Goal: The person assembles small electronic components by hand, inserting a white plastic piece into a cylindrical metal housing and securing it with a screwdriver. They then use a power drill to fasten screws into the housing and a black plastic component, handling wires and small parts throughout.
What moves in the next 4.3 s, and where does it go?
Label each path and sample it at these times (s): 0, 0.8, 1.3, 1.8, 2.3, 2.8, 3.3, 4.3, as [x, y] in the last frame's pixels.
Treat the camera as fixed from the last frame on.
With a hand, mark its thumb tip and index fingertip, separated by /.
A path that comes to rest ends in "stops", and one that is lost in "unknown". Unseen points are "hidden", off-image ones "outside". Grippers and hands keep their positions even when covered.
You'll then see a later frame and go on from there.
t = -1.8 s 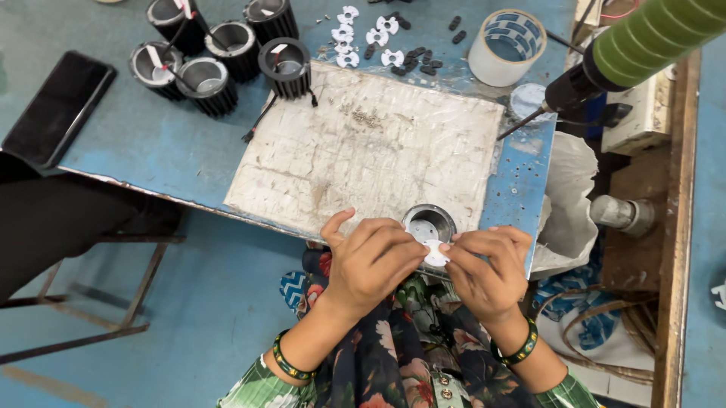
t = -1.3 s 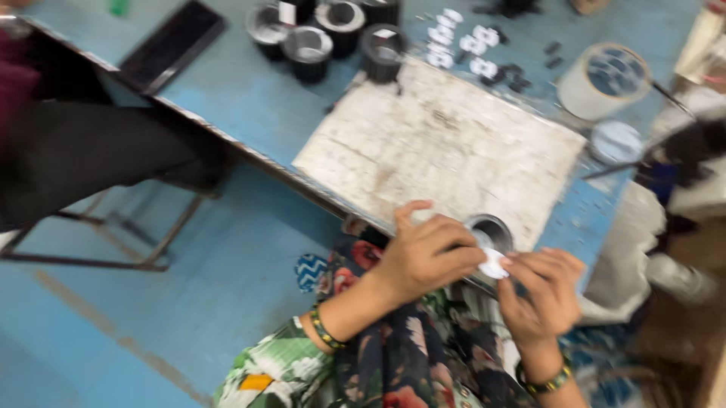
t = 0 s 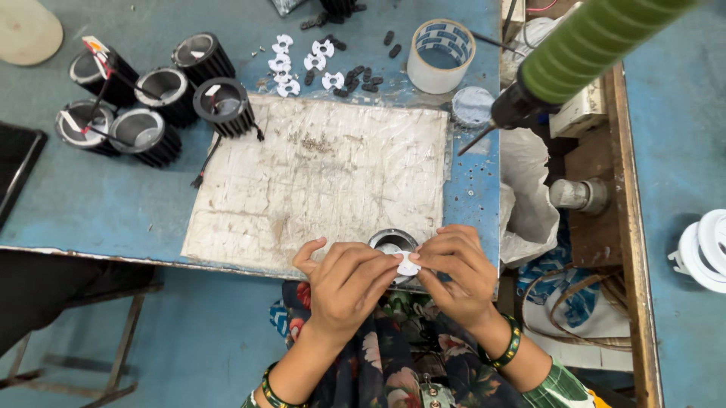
white plastic LED holder: [407, 264] [396, 281] stops
thin paste applicator stick: hidden hidden [490, 118] [483, 120] [484, 121] [486, 122] [500, 115] [515, 236]
left hand: [395, 271]/[393, 262] [386, 283]/[384, 277] [380, 284]/[380, 275] stops
right hand: [415, 271]/[416, 265] [513, 165]/[521, 152] [502, 120]/[508, 113] [495, 119]/[498, 117] [504, 118]/[507, 106] [502, 126]/[499, 118] [519, 104]/[516, 103] [556, 225]/[557, 225]

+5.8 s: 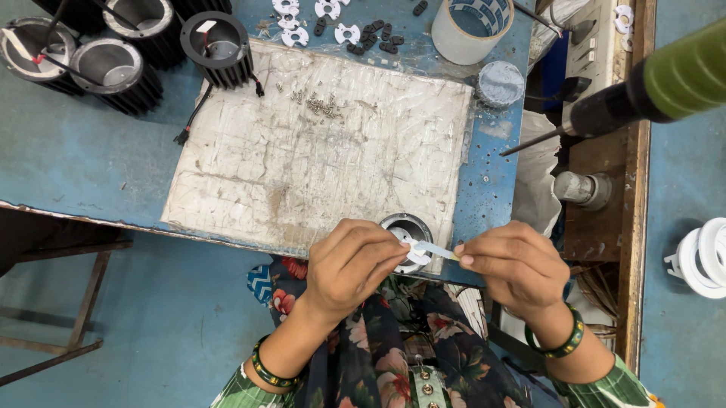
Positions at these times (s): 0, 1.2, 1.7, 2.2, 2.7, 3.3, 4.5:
thin paste applicator stick: [437, 250] [528, 92] hidden hidden hidden hidden hidden
left hand: [407, 252]/[399, 244] [399, 252]/[394, 243] [397, 248]/[393, 241] [399, 253]/[397, 247] [399, 246]/[393, 239] [394, 265]/[392, 260] [396, 250]/[390, 241]
right hand: [463, 250]/[468, 257] [542, 99]/[535, 96] [510, 201]/[505, 198] [424, 244]/[428, 235] [420, 244]/[429, 236] [416, 259]/[429, 257] [420, 242]/[428, 236]

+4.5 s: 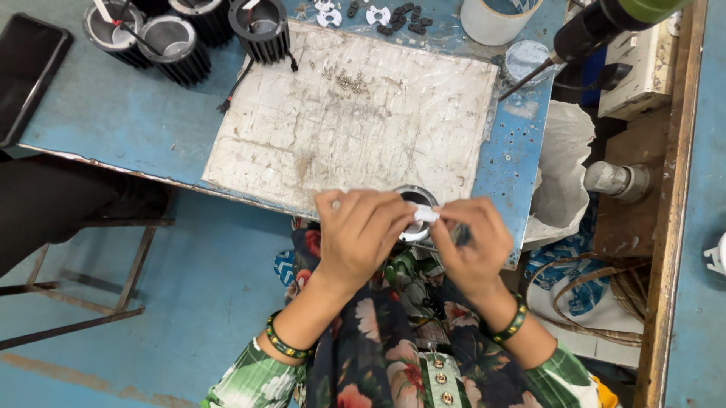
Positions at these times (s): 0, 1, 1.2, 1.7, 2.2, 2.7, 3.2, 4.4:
white plastic LED holder: [425, 214] [412, 211] [410, 214] [400, 223] hidden hidden hidden [409, 221]
cylindrical metal housing: [413, 213] [413, 213] [408, 220] [400, 222] [422, 222] [420, 220] [414, 219] [408, 216]
left hand: [412, 216]/[406, 206] [399, 219]/[392, 208] [400, 221]/[390, 207] [387, 219]/[381, 212] [402, 215]/[397, 203] [394, 214]/[395, 206] [394, 271]/[398, 223] [387, 233]/[394, 229]
right hand: [436, 214]/[444, 208] [423, 220]/[427, 212] [421, 221]/[436, 196] [389, 249]/[425, 196] [401, 244]/[439, 196] [405, 251]/[419, 218] [405, 257]/[419, 225] [387, 264]/[386, 271]

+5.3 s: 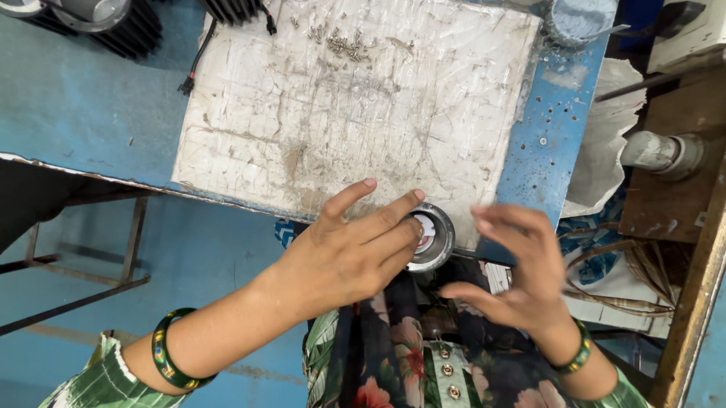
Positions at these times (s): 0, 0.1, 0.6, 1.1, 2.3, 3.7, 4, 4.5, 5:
white plastic LED holder: [424, 230] [426, 229] [425, 239] [418, 236] [418, 240] stops
cylindrical metal housing: [424, 237] [425, 237] [425, 248] [420, 245] [415, 246] stops
left hand: [395, 250]/[402, 246] [395, 250]/[403, 244] [397, 259]/[400, 252] [386, 261]/[392, 254] [382, 269]/[399, 252] [389, 271]/[395, 266] [391, 273]/[396, 264] [392, 268]/[401, 256] [390, 272]/[400, 256]
right hand: [442, 296]/[485, 228] [422, 288]/[449, 212] [425, 267]/[439, 220] [426, 269]/[439, 219] [425, 267]/[436, 221] stops

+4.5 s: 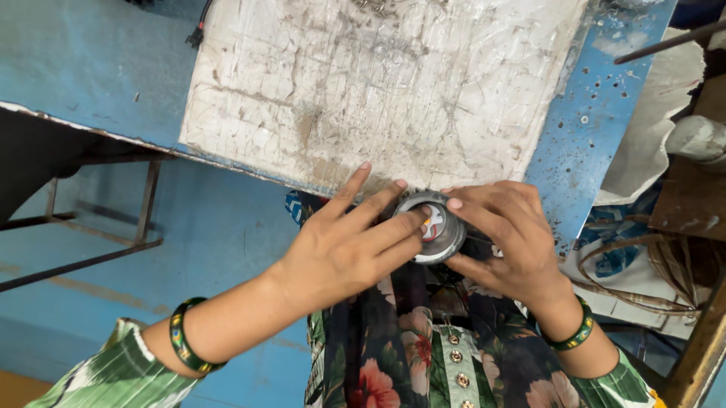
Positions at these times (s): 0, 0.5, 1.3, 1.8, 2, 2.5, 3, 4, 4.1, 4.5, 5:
left hand: [403, 247]/[413, 234] [401, 251]/[413, 235] [397, 254]/[410, 238] stops

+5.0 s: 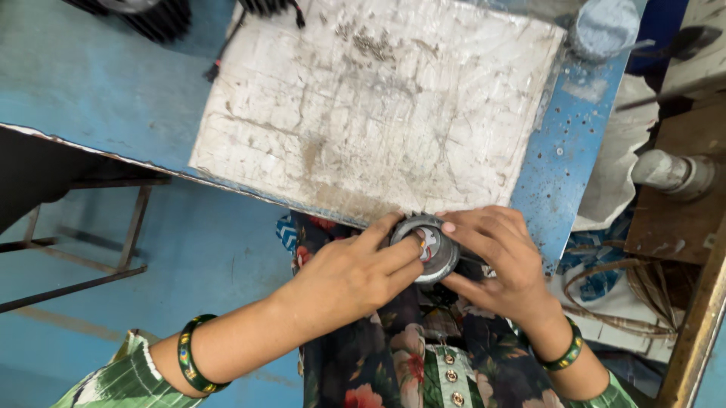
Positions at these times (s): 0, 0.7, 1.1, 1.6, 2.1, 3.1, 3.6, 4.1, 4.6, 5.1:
white plastic LED holder: [428, 243] [426, 239] [420, 241] [418, 241] [418, 241] [421, 241] [421, 241] [422, 241] [411, 233] [425, 238]
cylindrical metal housing: [425, 248] [423, 242] [416, 245] [414, 244] [414, 244] [418, 246] [418, 246] [417, 245] [407, 236] [421, 239]
small screw: hidden hidden [492, 156] [558, 111] [553, 144] [516, 165] [515, 159] [531, 165] hidden hidden
left hand: [391, 275]/[415, 256] [392, 261]/[409, 247] [386, 273]/[403, 252] [381, 265]/[402, 250] [382, 265]/[402, 253] [387, 266]/[404, 253] [389, 267]/[404, 255] [388, 266]/[405, 252] [378, 255]/[399, 239] [387, 262]/[411, 243]
right hand: [437, 271]/[450, 225] [424, 97]/[420, 89] [505, 155]/[514, 145] [561, 117]/[578, 103] [560, 143]/[581, 128] [523, 173]/[537, 158] [524, 162]/[523, 149] [548, 167]/[564, 149] outside unknown

